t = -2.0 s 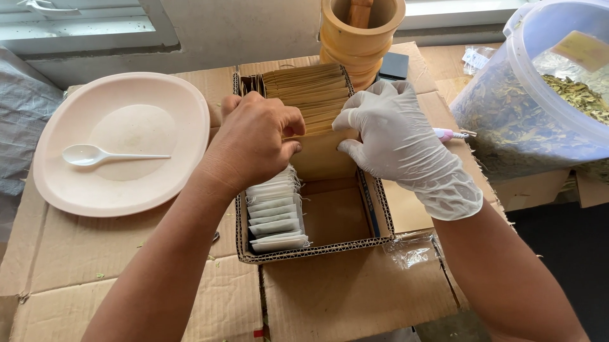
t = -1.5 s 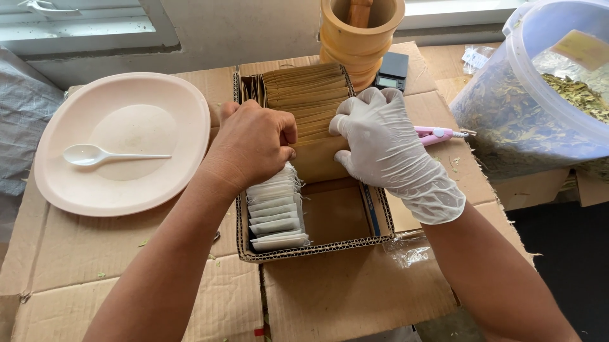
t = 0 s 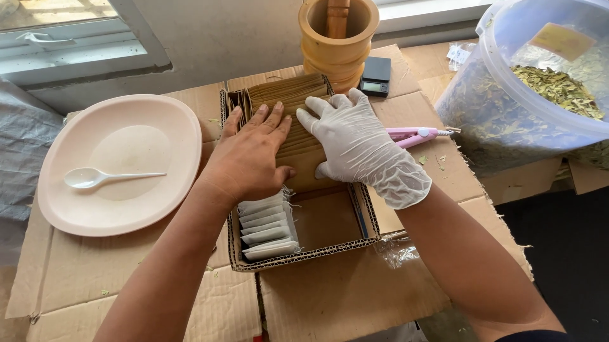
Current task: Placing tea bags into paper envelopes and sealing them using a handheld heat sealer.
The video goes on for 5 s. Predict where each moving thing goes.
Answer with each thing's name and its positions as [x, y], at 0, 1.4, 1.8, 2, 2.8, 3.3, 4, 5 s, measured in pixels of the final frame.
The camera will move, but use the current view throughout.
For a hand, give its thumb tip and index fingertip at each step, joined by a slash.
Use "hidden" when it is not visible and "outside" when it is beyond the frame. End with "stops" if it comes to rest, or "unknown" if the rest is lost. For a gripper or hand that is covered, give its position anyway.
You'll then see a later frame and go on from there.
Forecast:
left hand: [293, 173]/[288, 118] [286, 172]/[287, 107] [285, 164]/[284, 107] [285, 164]/[283, 105] [282, 150]/[279, 106] [266, 146]/[268, 102] [275, 143]/[266, 97] [280, 144]/[267, 100]
right hand: [317, 177]/[301, 111] [335, 151]/[317, 126] [333, 168]/[322, 130] [339, 161]/[326, 134] [322, 170]/[308, 134] [321, 170]/[311, 139] [321, 170]/[311, 136] [327, 166]/[327, 142]

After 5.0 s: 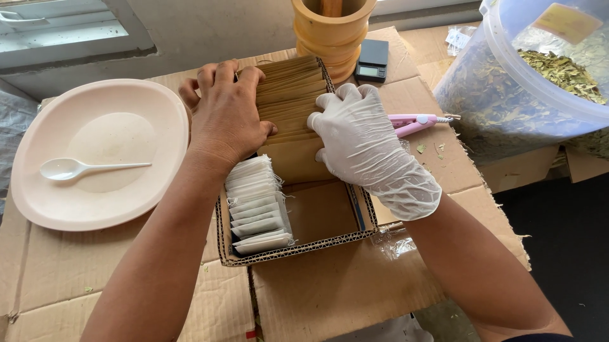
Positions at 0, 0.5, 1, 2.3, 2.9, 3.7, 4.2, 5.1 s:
left hand: [273, 131]/[258, 85] [293, 151]/[277, 110] [283, 162]/[279, 109] [282, 161]/[273, 106] [274, 151]/[275, 103] [280, 149]/[277, 109] [273, 170]/[268, 131] [248, 157]/[247, 168]
right hand: [323, 155]/[323, 129] [320, 141]/[317, 129] [322, 160]/[321, 126] [323, 149]/[318, 113] [328, 146]/[326, 126] [315, 160]/[313, 122] [320, 163]/[315, 119] [283, 161]/[263, 135]

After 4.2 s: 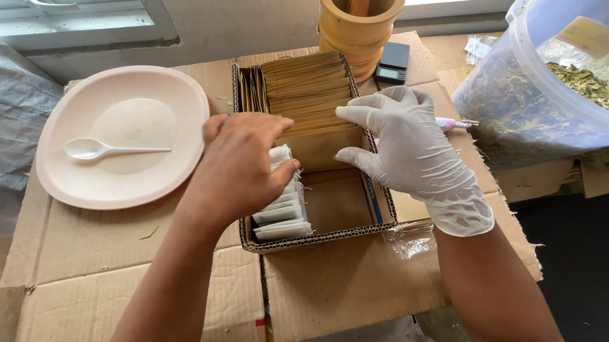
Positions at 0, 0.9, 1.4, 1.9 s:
left hand: [294, 163]/[291, 124] [270, 149]/[266, 160] [267, 155]/[268, 159] [275, 156]/[271, 165]
right hand: [340, 159]/[338, 116] [305, 155]/[286, 128] [303, 156]/[283, 142] [332, 145]/[319, 106]

